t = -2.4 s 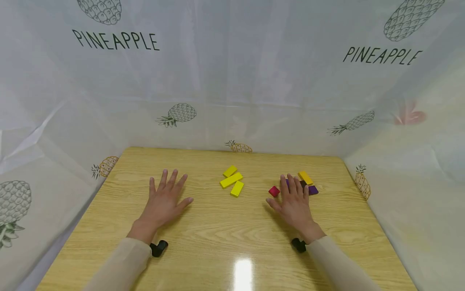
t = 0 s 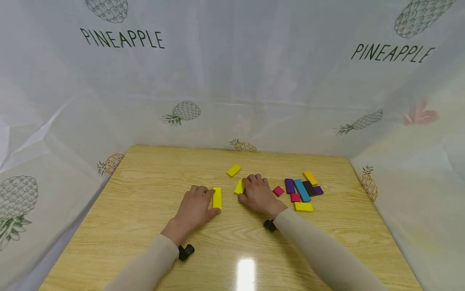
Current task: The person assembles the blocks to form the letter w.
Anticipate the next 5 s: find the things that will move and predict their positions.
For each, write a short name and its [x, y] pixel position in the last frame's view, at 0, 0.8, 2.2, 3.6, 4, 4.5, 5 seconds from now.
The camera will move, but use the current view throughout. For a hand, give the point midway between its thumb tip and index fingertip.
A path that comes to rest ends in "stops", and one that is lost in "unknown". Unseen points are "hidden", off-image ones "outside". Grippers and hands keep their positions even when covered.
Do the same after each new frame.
short yellow block: [239, 187] [239, 187] [239, 187] [232, 178] [220, 178] [212, 178] [209, 180]
right hand: [242, 191] [242, 191] [242, 190] [235, 181] [222, 180] [214, 180] [210, 182]

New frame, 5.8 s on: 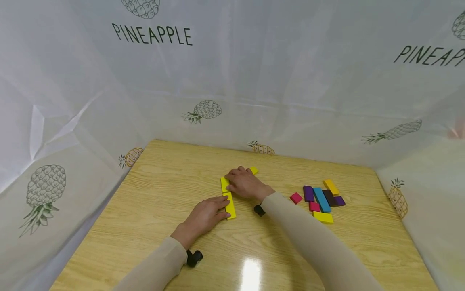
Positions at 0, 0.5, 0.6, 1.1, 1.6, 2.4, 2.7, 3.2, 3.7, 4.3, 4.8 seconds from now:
right hand: [226, 183] [226, 184] [226, 185] [227, 184] [234, 184] [250, 174] [253, 175] [265, 178] [287, 187] [301, 199] [302, 204]

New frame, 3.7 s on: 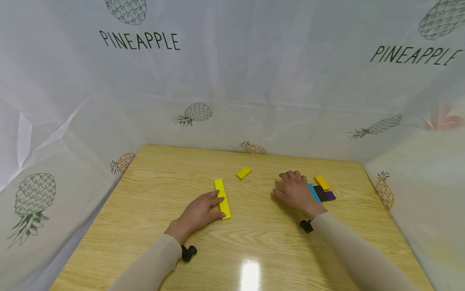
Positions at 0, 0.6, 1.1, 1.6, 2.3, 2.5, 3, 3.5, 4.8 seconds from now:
pink square block: [288, 195] [288, 195] [288, 195] [279, 196] [248, 213] [241, 217] [235, 222] stops
right hand: [279, 185] [292, 196] [294, 200] [286, 200] [251, 215] [244, 220] [239, 225] [238, 226] [249, 188]

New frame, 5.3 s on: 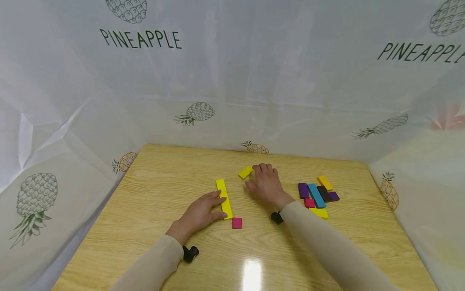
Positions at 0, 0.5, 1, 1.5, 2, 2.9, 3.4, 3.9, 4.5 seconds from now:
short yellow block: [246, 172] [245, 172] [245, 172] [245, 174] [247, 178] [248, 200] [249, 209] stops
right hand: [251, 176] [248, 173] [248, 177] [249, 178] [250, 183] [253, 204] [254, 213] stops

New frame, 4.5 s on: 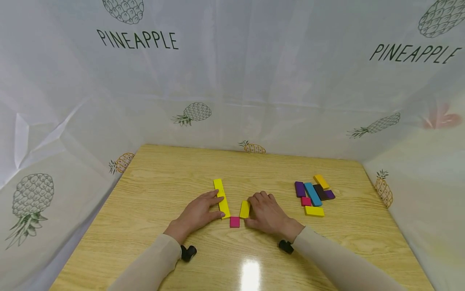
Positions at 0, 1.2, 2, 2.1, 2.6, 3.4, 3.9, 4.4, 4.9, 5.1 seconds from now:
purple rectangular block: hidden hidden [299, 184] [299, 184] [299, 189] [289, 190] [289, 190] [287, 189] [271, 185] [266, 184]
right hand: [248, 213] [249, 211] [297, 199] [300, 201] [302, 204] [293, 193] [293, 193] [292, 192] [275, 188] [270, 188]

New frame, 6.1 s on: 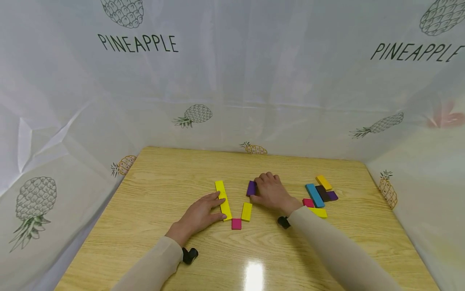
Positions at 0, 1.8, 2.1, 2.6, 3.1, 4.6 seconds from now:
right hand: [254, 191] [252, 196] [252, 196] [254, 196] [255, 196] [302, 197]

